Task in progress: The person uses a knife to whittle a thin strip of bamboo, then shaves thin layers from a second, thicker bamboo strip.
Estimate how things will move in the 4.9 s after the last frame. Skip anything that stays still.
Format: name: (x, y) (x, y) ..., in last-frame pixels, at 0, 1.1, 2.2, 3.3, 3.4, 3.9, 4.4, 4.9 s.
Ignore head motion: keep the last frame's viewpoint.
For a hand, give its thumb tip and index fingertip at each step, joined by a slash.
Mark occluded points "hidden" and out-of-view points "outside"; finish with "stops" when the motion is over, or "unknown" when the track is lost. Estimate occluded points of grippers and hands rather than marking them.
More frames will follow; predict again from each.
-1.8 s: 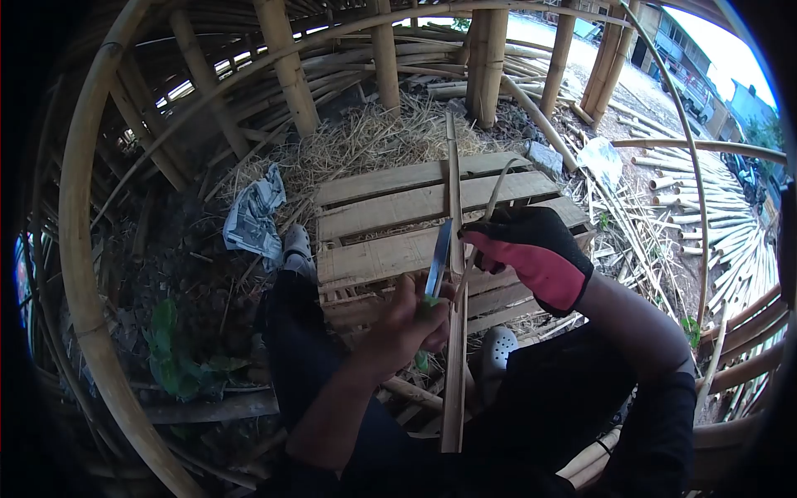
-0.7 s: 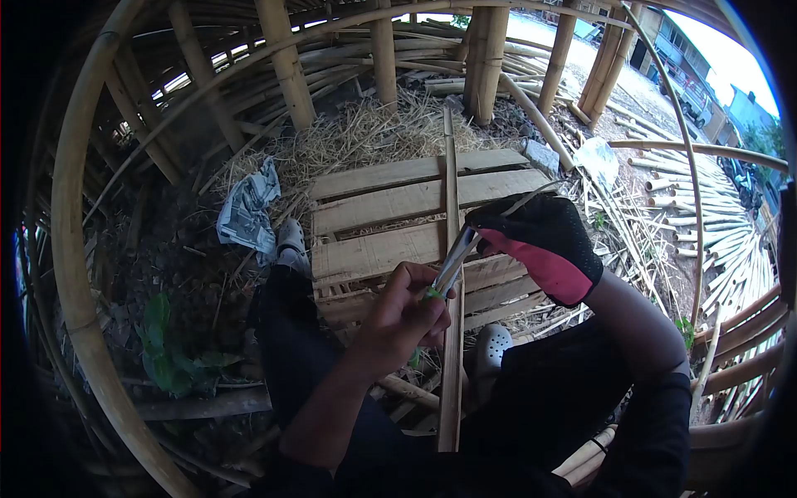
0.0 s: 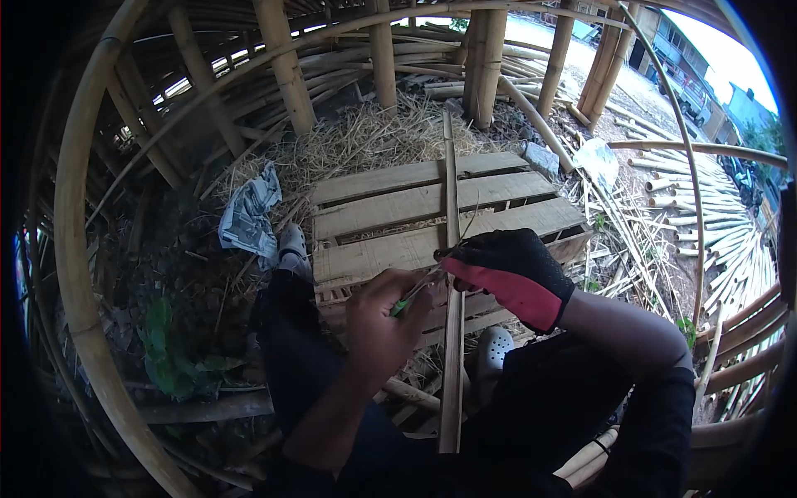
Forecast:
knife with green handle: (411, 296) (406, 275) (427, 282) (413, 283) (419, 284) (412, 288) (406, 307) (416, 303)
thin bamboo strip: (446, 259) (432, 259) (463, 261) (455, 285) (455, 286) (460, 286) (452, 266) (462, 291)
left hand: (432, 284)/(427, 274) (434, 288)/(435, 282) (454, 301)/(454, 293) (437, 307)/(439, 314) (442, 313)/(446, 313) (444, 321)/(447, 315) (434, 296)/(427, 290) (434, 332)/(458, 327)
right hand: (459, 267)/(449, 261) (449, 298)/(447, 277) (468, 290)/(448, 273) (460, 307)/(435, 290) (464, 313)/(434, 288) (464, 309)/(439, 294) (447, 294)/(438, 284) (455, 317)/(432, 303)

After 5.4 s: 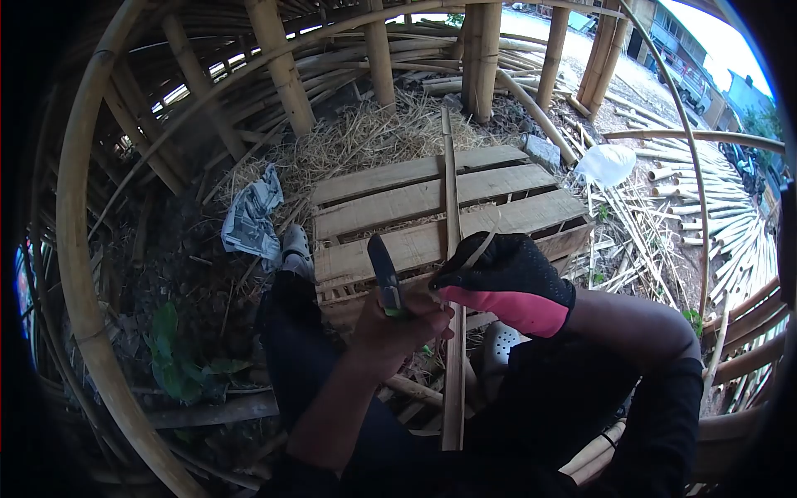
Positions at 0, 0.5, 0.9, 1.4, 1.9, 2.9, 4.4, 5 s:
knife with green handle: (389, 286) (396, 277) (398, 275) (411, 274) (402, 264) (425, 273) (395, 272) (398, 271)
thin bamboo strip: (461, 271) (442, 253) (417, 275) (444, 278) (427, 268) (443, 266) (435, 264) (431, 274)
left hand: (438, 317)/(438, 306) (430, 283)/(429, 281) (432, 299)/(430, 301) (435, 307)/(430, 297) (418, 278)/(424, 287) (436, 288)/(456, 297) (430, 268)/(429, 270) (419, 282)/(429, 296)
right hand: (448, 301)/(441, 284) (454, 232)/(460, 225) (459, 292)/(429, 272) (460, 280)/(445, 228) (448, 272)/(452, 229) (460, 239)/(446, 210) (462, 281)/(460, 273) (454, 279)/(445, 262)

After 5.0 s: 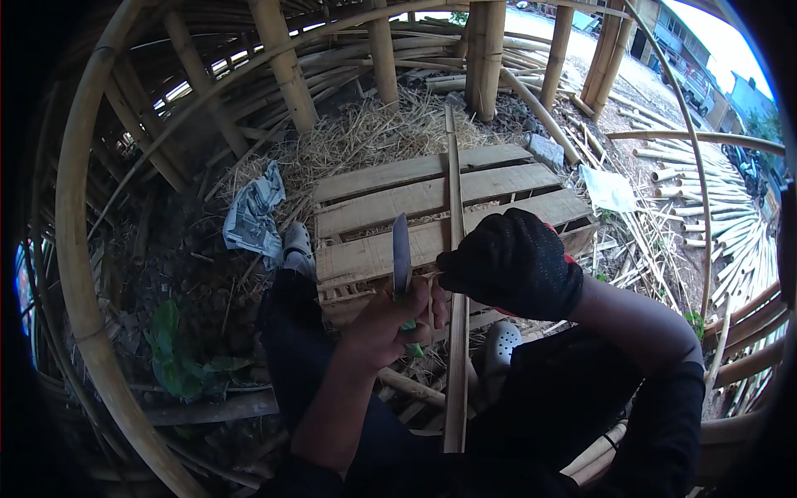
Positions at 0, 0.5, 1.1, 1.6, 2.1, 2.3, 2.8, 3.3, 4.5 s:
knife with green handle: (401, 270) (397, 275) (423, 296) (428, 280) (430, 289) (432, 290) (426, 288) (394, 291) (385, 285)
thin bamboo strip: (435, 274) (439, 295) (444, 283) (446, 285) (446, 282) (446, 283) (448, 293) (449, 304) (444, 303)
left hand: (423, 282)/(433, 296) (436, 295)/(427, 298) (450, 289)/(445, 297) (450, 284)/(457, 294) (447, 285)/(457, 289) (450, 289)/(456, 290) (447, 288)/(457, 303) (434, 303)/(446, 292) (438, 303)/(447, 278)
right hand: (458, 279)/(449, 262) (466, 294)/(449, 276) (459, 297)/(456, 279) (455, 306)/(445, 292) (466, 299)/(448, 286) (466, 308)/(450, 298) (461, 318)/(454, 309) (470, 319)/(475, 312) (470, 307)/(456, 307)

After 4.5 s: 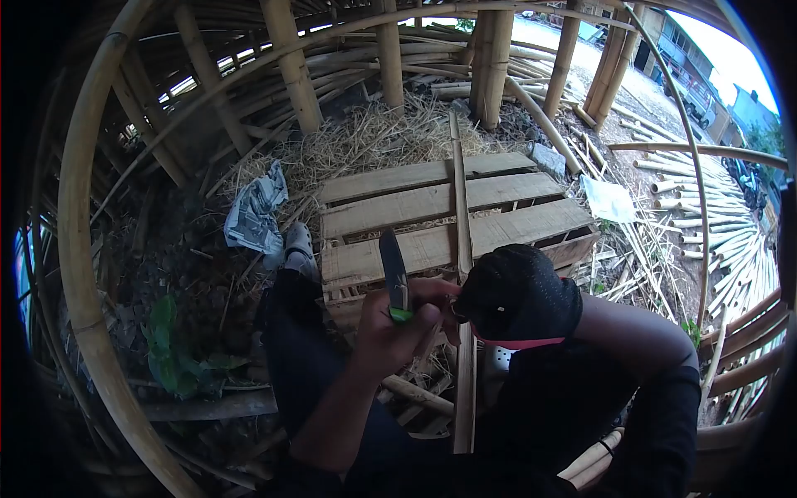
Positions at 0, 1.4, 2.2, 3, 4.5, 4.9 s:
knife with green handle: (396, 286) (415, 291) (423, 291) (436, 294) (408, 271) (393, 278)
thin bamboo strip: (453, 305) (448, 287) (449, 283) (447, 292) (450, 278) (435, 296)
left hand: (448, 304)/(456, 281) (432, 293)/(438, 291) (450, 293)/(440, 310) (440, 298)/(437, 297) (425, 278)/(445, 298) (391, 262)/(438, 297)
right hand: (478, 309)/(465, 309) (477, 302)/(475, 289) (477, 301)/(471, 291) (472, 304)/(460, 294) (492, 290)/(472, 277) (488, 288)/(472, 273)

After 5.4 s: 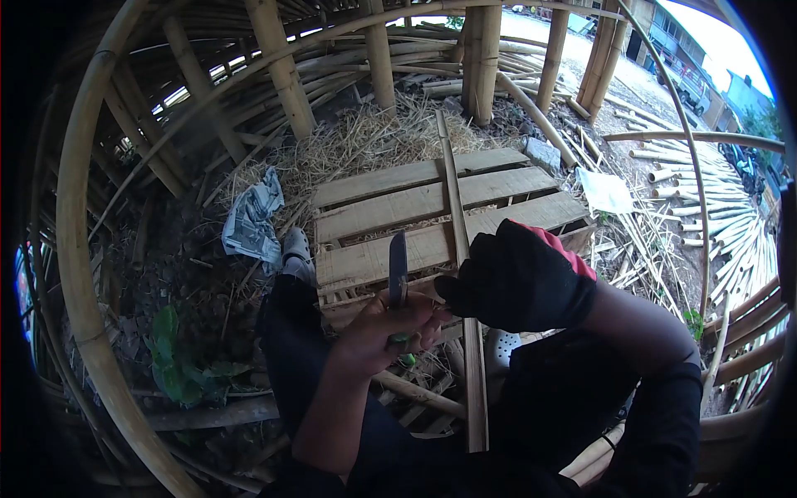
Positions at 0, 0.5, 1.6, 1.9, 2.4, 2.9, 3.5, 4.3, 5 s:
knife with green handle: (397, 284) (400, 286) (388, 298) (405, 290) (406, 320) (444, 338) (434, 313) (442, 305) (415, 293)
thin bamboo strip: (436, 303) (440, 312) (430, 291) (436, 320) (435, 312) (439, 303) (432, 299) (419, 285) (422, 281)
left hand: (419, 301)/(433, 311) (430, 316)/(432, 318) (427, 303)/(421, 305) (431, 315)/(437, 317) (442, 326)/(440, 318) (429, 314)/(434, 303) (432, 308)/(426, 304) (448, 310)/(444, 302) (434, 309)/(441, 302)
right hand: (468, 291)/(453, 283) (471, 298)/(473, 290) (464, 294)/(453, 286) (467, 303)/(455, 291) (480, 317)/(475, 305) (462, 318)/(453, 306) (454, 314)/(448, 295) (474, 316)/(458, 312) (437, 321)/(443, 319)

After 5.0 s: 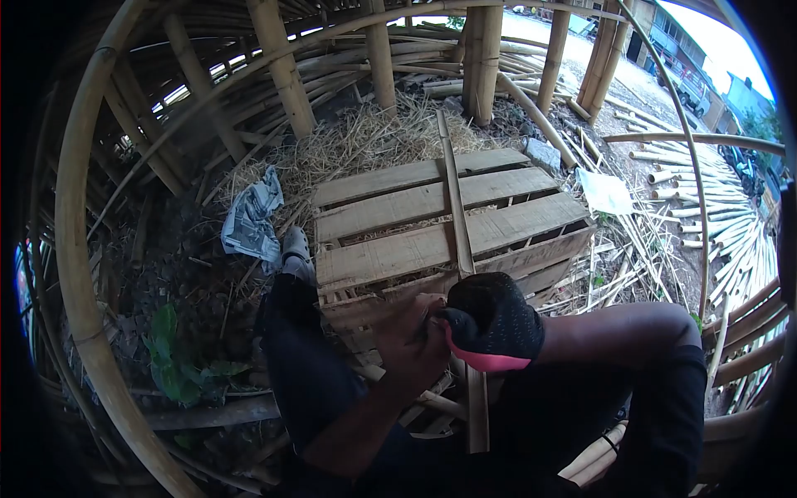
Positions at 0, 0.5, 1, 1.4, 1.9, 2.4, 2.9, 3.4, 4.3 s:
knife with green handle: (417, 293) (397, 284) (357, 277) (371, 280) (373, 280) (409, 288) (365, 272) (429, 314) (401, 273)
thin bamboo strip: (424, 281) (426, 277) (409, 286) (422, 290) (424, 296) (435, 280) (447, 222) (447, 288) hidden
left hand: (436, 309)/(443, 302) (418, 277)/(422, 269) (356, 265)/(406, 264) (425, 305)/(422, 270) (425, 298)/(417, 292) (436, 295)/(430, 297) (401, 266)/(399, 248) (438, 294)/(438, 269) (419, 271)/(429, 294)
right hand: (439, 321)/(445, 320) (451, 293)/(443, 280) (458, 289)/(450, 273) (461, 294)/(446, 283) (465, 294)/(452, 284) (464, 292)/(459, 282) (494, 239)/(479, 232) (470, 299)/(459, 290) (460, 224)/(455, 218)

